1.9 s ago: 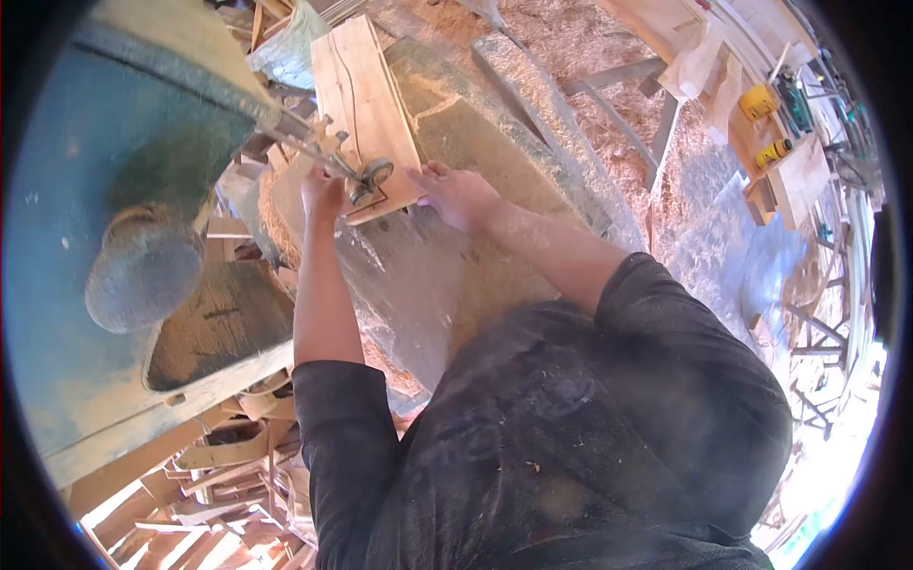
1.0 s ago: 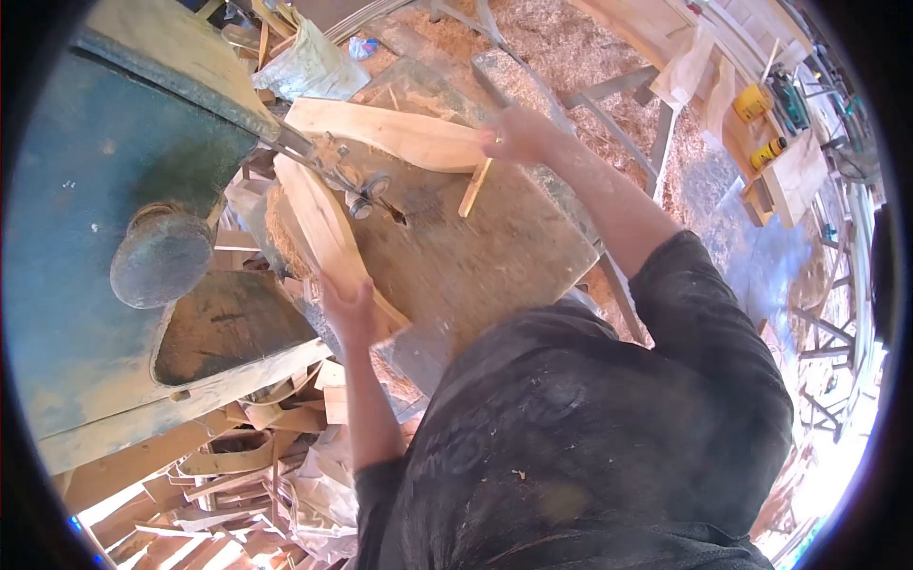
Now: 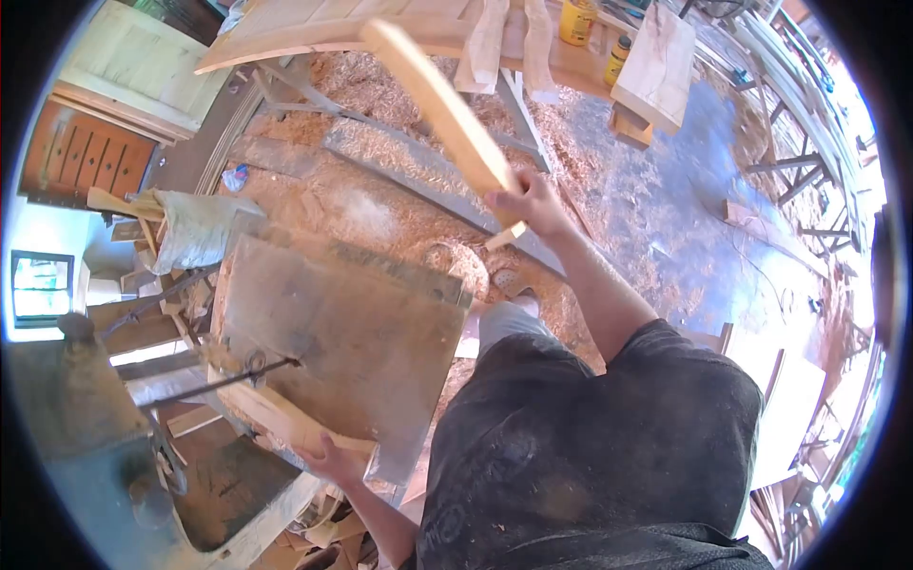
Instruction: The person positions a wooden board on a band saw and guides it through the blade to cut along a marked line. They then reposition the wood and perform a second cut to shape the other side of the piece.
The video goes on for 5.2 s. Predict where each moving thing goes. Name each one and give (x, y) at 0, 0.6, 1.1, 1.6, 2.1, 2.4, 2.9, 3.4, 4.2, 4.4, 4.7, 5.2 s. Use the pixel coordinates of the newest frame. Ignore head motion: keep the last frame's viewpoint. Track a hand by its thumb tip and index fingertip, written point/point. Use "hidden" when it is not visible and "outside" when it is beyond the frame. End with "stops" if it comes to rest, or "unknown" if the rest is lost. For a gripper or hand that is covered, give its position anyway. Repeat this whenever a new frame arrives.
curved wooden leg blank with pencil lines: (285, 420) (313, 435) (327, 426) (351, 404) (376, 323) (343, 306) (309, 298) (305, 297) stops
curved pale wooden piece: (445, 117) (494, 17) stops
left hand: (321, 435)/(293, 446) (355, 436)/(330, 458) (377, 412)/(357, 439) (339, 472)/(333, 469) (359, 432)/(357, 429) (334, 399)/(331, 398) (304, 386)/(303, 385) (301, 384)/(299, 384) (297, 384)/(295, 384) stops
right hand: (489, 193)/(502, 182) (475, 50)/(512, 47) (399, 350)/(375, 317) (410, 376)/(378, 358) (401, 326)/(360, 291) (369, 315)/(319, 292) (334, 302)/(289, 283) (330, 302)/(286, 282) stops

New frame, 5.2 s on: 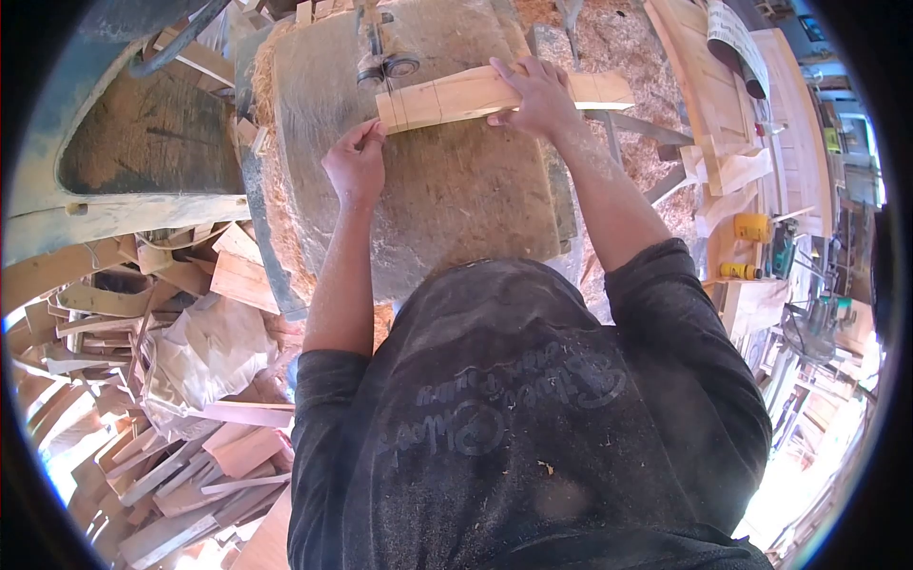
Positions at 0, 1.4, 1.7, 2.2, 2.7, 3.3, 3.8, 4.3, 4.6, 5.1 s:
curved wooden leg blank with pencil lines: (489, 91) (488, 79) (487, 75) (488, 70) (503, 72) (511, 138) (463, 168) (433, 166) (421, 157) (415, 155)
left hand: (380, 124)/(375, 121) (375, 109)/(369, 107) (374, 104)/(368, 101) (372, 98)/(368, 96) (349, 68)/(340, 59) (352, 214)/(346, 205) (487, 274)/(435, 218) (457, 274)/(400, 218) (445, 269)/(386, 213) (438, 265)/(383, 210)
right hand: (492, 120)/(492, 63) (487, 108)/(491, 51) (486, 104)/(490, 48) (486, 97)/(490, 42) (487, 99)/(499, 43) (489, 119)/(532, 94) (483, 137)/(476, 143) (455, 153)/(455, 165) (443, 147)/(443, 157) (437, 145)/(436, 150)

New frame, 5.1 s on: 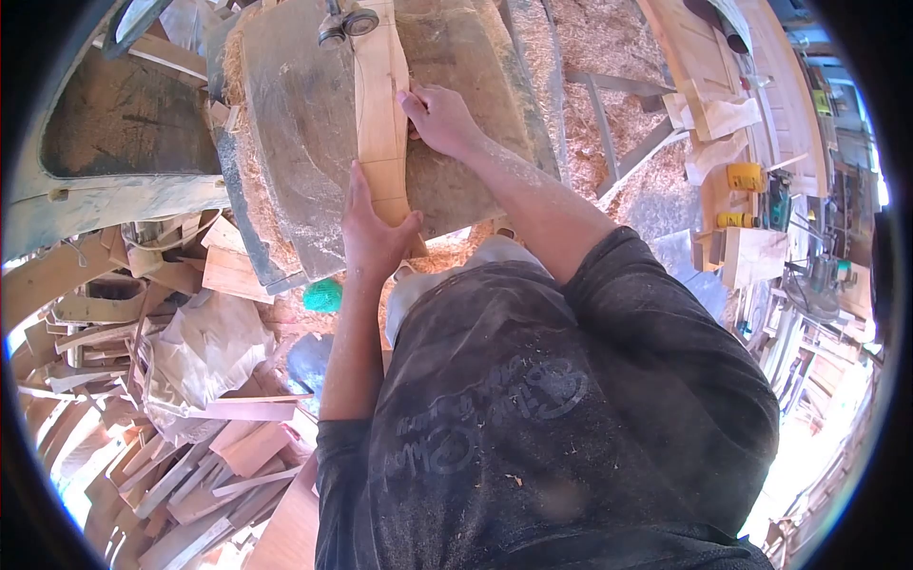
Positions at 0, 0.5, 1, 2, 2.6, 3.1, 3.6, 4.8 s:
left hand: (413, 215)/(353, 164) (408, 218)/(348, 164) (406, 221)/(345, 165) (394, 220)/(339, 162) (395, 216)/(340, 158) (395, 211)/(338, 155) (399, 203)/(339, 149) (420, 200)/(360, 140)
right hand: (402, 95)/(404, 103) (400, 100)/(407, 103) (397, 102)/(402, 97) (393, 101)/(401, 106) (392, 98)/(396, 97) (392, 91)/(396, 100) (390, 84)/(396, 95) (396, 224)/(411, 152)

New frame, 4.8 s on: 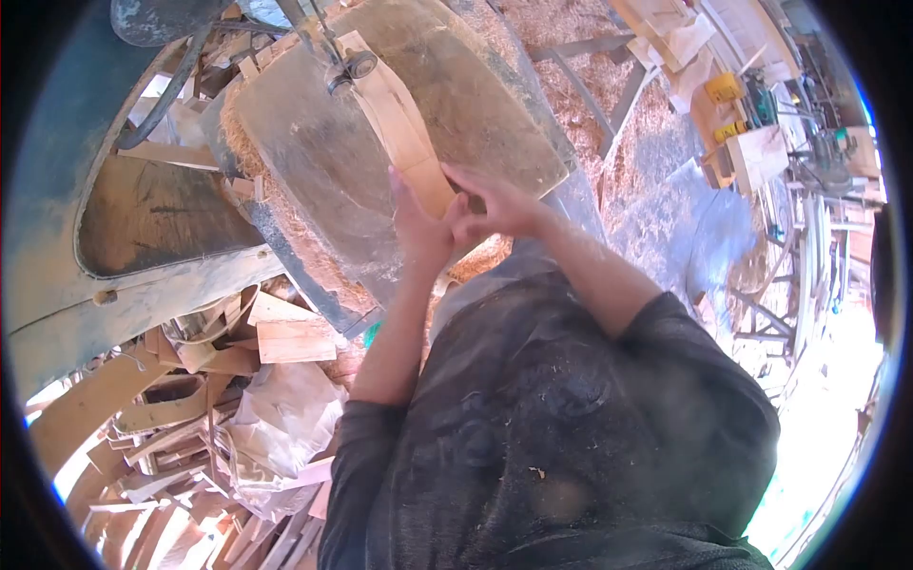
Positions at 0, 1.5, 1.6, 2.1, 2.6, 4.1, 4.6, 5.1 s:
curved wooden leg blank with pencil lines: (398, 124) (402, 131) (402, 130) (400, 133) (401, 129) (399, 113) (397, 107) (394, 99)
left hand: (470, 204)/(396, 169) (464, 238)/(417, 196) (463, 236)/(417, 195) (462, 239)/(415, 198) (461, 234)/(415, 196) (464, 200)/(421, 169) (467, 185)/(421, 158) (465, 173)/(416, 149)
right hand: (456, 232)/(446, 166) (473, 234)/(455, 171) (474, 231)/(456, 170) (470, 235)/(450, 176) (471, 222)/(449, 169) (487, 180)/(453, 139) (484, 169)/(458, 128) (485, 158)/(457, 119)

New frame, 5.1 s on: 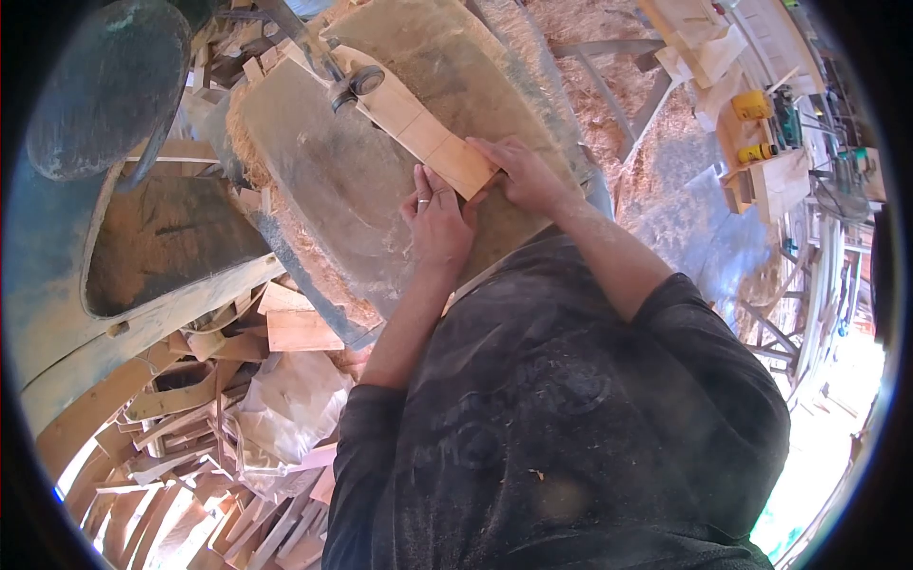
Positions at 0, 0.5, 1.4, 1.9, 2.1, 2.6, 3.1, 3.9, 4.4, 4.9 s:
curved wooden leg blank with pencil lines: (404, 114) (397, 111) (396, 105) (389, 98) (396, 105) (393, 106) (395, 107) (395, 106) (395, 105) (389, 100)
left hand: (477, 195)/(427, 168) (475, 191)/(424, 167) (471, 184)/(423, 161) (462, 174)/(419, 156) (467, 188)/(428, 165) (466, 192)/(432, 168) (466, 191)/(431, 167) (464, 189)/(430, 166) (462, 189)/(428, 166) (446, 182)/(419, 165)
right hand: (498, 179)/(471, 138) (495, 173)/(466, 134) (494, 168)/(464, 129) (480, 156)/(450, 118) (491, 167)/(459, 131) (487, 172)/(460, 133) (488, 170)/(458, 133) (484, 173)/(458, 132) (484, 171)/(456, 130) (470, 169)/(447, 127)

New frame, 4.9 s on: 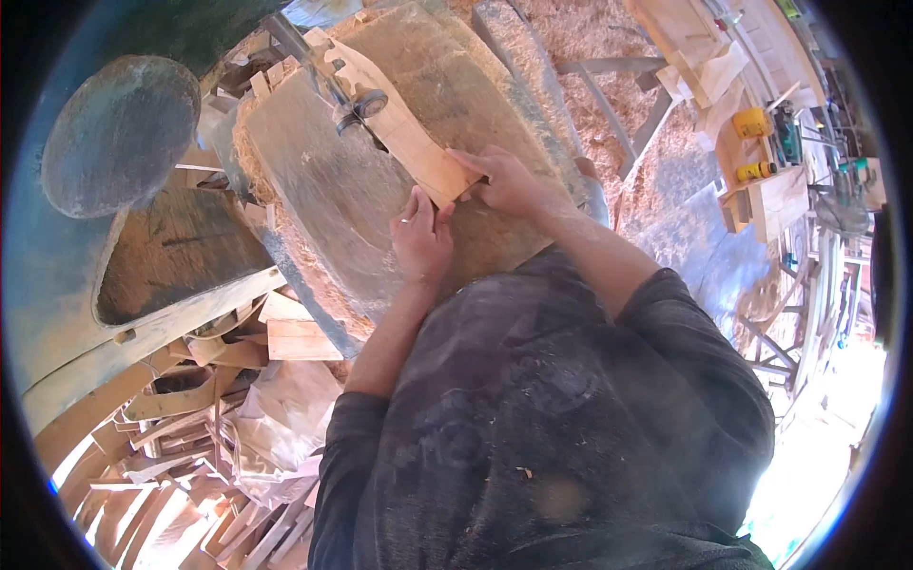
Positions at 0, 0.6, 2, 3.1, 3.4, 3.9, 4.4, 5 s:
curved wooden leg blank with pencil lines: (392, 123) (364, 78) (377, 81) (375, 72) (375, 69) (374, 69) (373, 68) (367, 62)
left hand: (446, 205)/(420, 187) (393, 167)/(388, 166) (387, 170)/(382, 168) (381, 168)/(377, 165) (380, 166)/(376, 164) (377, 164)/(373, 162) (371, 162)/(372, 161) (365, 153)/(363, 155)
right hand: (470, 192)/(448, 151) (436, 150)/(418, 116) (432, 157)/(421, 122) (427, 159)/(416, 122) (426, 157)/(417, 120) (431, 155)/(413, 119) (433, 151)/(412, 115) (426, 142)/(408, 109)

